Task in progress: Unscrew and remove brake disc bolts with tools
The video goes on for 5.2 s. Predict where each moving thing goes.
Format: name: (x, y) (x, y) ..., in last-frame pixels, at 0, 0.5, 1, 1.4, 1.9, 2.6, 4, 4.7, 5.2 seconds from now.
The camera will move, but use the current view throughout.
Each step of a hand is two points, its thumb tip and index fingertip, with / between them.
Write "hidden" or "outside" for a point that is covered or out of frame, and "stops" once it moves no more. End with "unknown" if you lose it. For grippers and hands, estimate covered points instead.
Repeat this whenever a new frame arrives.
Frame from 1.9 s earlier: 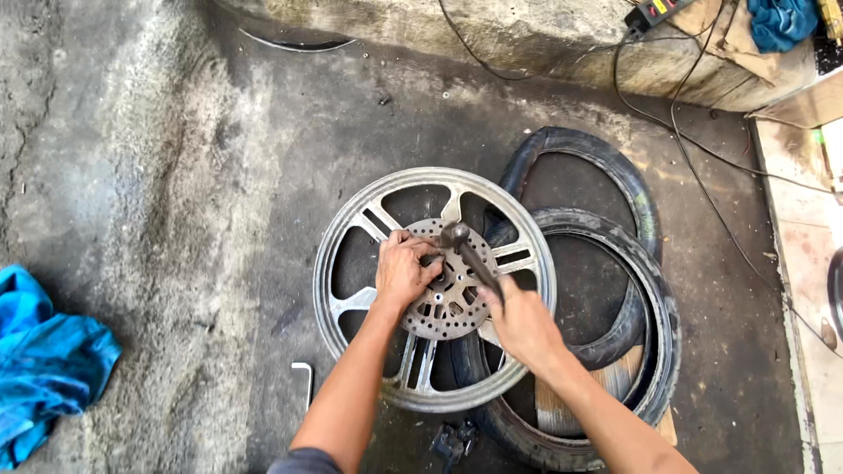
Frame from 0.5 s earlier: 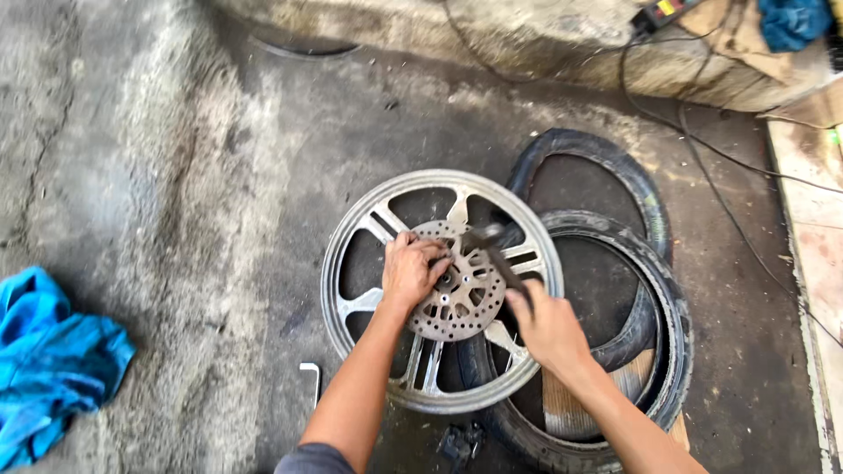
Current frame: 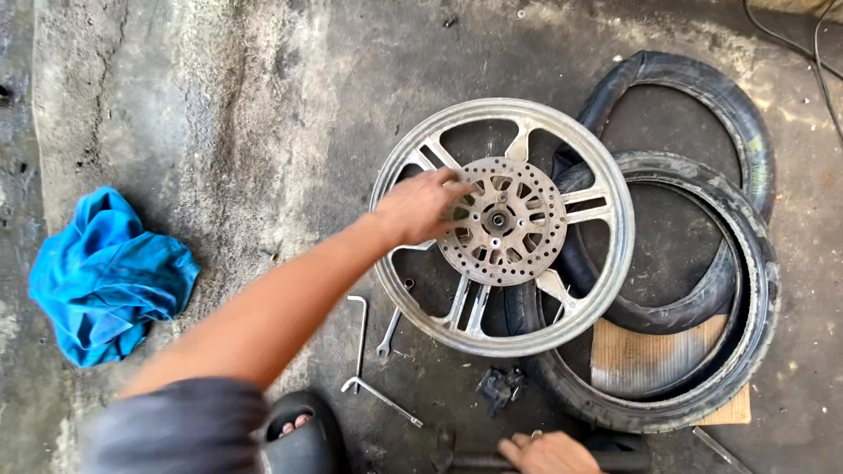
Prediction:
alloy wheel with brake disc: (501, 225) (501, 225) (501, 225) (501, 225) (501, 225) (501, 225) (501, 225) (501, 225) (491, 243)
dark-handled hammer: (501, 461) (549, 444) stops
chrome L-shaped socket wrench: (362, 340) (362, 340) (400, 356) (370, 379) (356, 335) (411, 209) (438, 188) (452, 201) (459, 205)
thin L-shaped wrench: (383, 399) (383, 399) (383, 399) (383, 399) (378, 367) (412, 379) stops
left hand: (458, 235)/(474, 192) (346, 294)/(332, 293) (350, 304)/(340, 302) (355, 313)/(339, 314) (368, 297)/(356, 308) (483, 198)/(475, 199) (505, 196)/(487, 202) (501, 129)/(473, 152) (396, 182)/(376, 204)
right hand: (503, 468)/(507, 447) (349, 359)/(373, 363) (415, 371)/(411, 371) (383, 405)/(392, 408) (374, 373)/(385, 367) (405, 235)/(401, 213) (450, 182)/(437, 176) (464, 199)/(432, 198) (482, 213)/(441, 216)

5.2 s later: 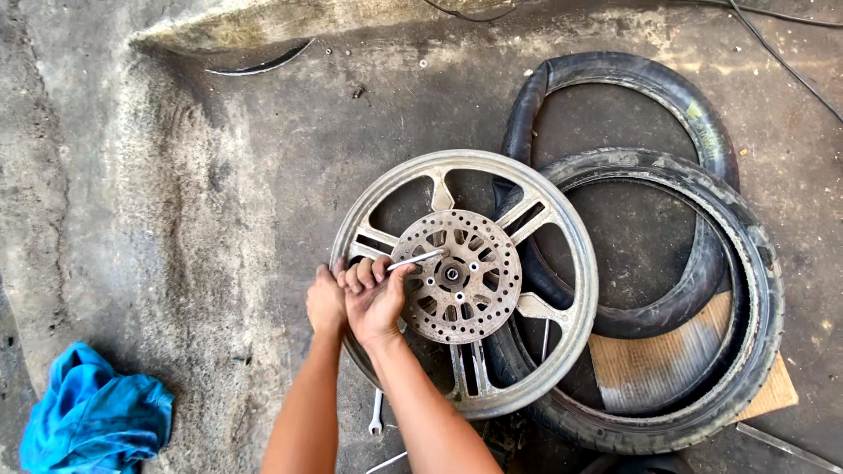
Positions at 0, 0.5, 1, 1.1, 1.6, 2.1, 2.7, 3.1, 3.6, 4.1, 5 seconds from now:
alloy wheel with brake disc: (461, 280) (467, 283) (469, 288) (468, 288) (470, 285) (441, 292) (467, 285) stops
chrome L-shaped socket wrench: (394, 266) (403, 272) (402, 278) (399, 279) (404, 281) (487, 233) (458, 199) (416, 199) (436, 256) (370, 266) (396, 201)
left hand: (340, 255)/(332, 279) (346, 257)/(337, 281) (347, 259)/(337, 285) (346, 259)/(336, 285) (347, 254)/(336, 278) (340, 239)/(323, 260) (348, 241)/(339, 255) stops
right hand: (420, 267)/(381, 282) (427, 270)/(389, 288) (427, 276)/(388, 290) (427, 279)/(386, 291) (430, 278)/(395, 302) (522, 226)/(512, 214) (421, 259)/(459, 255) (392, 262)/(429, 258) (405, 283)/(444, 289) (393, 275)/(422, 276) (392, 270)/(424, 262)

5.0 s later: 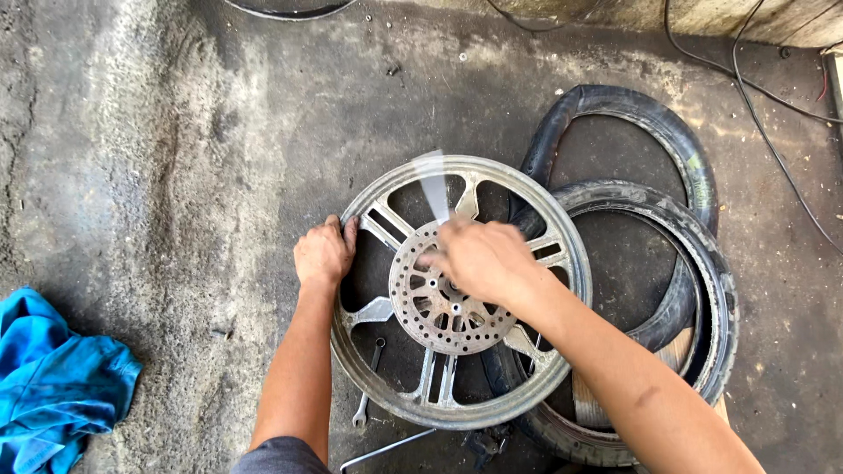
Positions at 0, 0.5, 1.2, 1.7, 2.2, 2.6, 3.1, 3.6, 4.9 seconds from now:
chrome L-shaped socket wrench: (436, 198) (422, 208) (402, 224) (463, 249) (451, 309) (478, 327) (524, 433) outside outside
small hex bit socket: hidden hidden hidden hidden hidden hidden (473, 368) outside hidden
right hand: (425, 268)/(451, 264) (423, 288)/(460, 297) (418, 263)/(442, 254) (455, 274)/(491, 255) (487, 283)/(471, 283) (495, 272)/(469, 283) (531, 372)/(492, 327) outside outside

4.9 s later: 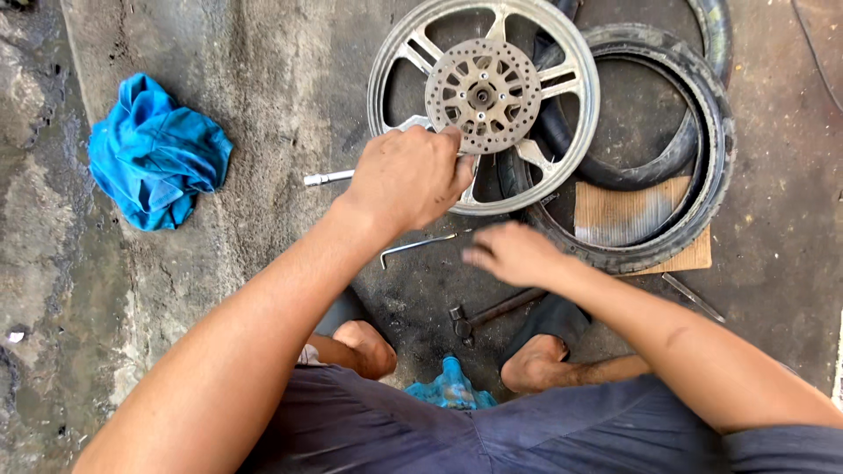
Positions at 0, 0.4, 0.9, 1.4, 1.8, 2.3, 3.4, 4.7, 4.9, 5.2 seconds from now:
chrome L-shaped socket wrench: (348, 175) (465, 157) (473, 130) (330, 129) (327, 121) (337, 121) (341, 119) (509, 121) stops
small hex bit socket: hidden (480, 177) (490, 139) (497, 114) hidden hidden hidden (479, 117) stops
left hand: (471, 154)/(446, 159) (472, 161)/(467, 163) (480, 127)/(478, 132) (439, 116)/(428, 117) (426, 109)/(418, 113) (431, 112)/(421, 118) (433, 116)/(423, 113) (481, 130)/(480, 108) (485, 121)/(482, 113) (489, 119)/(486, 114)
right hand: (468, 251)/(476, 250) (479, 197)/(484, 157) (498, 172)/(489, 160) (501, 117)/(495, 109) (492, 112)/(482, 108) (494, 114)/(494, 116) (488, 108)/(486, 114) (516, 121)/(513, 132) (519, 125)/(513, 143) (514, 128)/(508, 145)

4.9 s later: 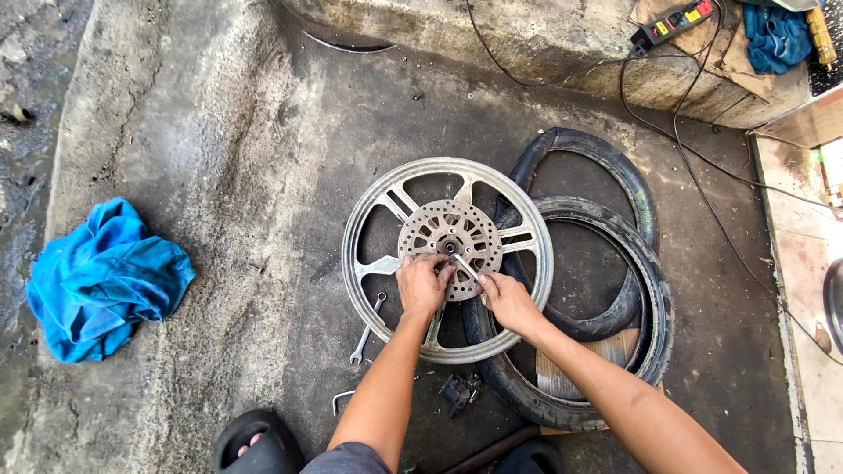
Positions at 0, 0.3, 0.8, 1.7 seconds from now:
right hand: (481, 277)/(475, 290) (476, 280)/(470, 293) (477, 283)/(472, 294) (476, 279)/(470, 274)

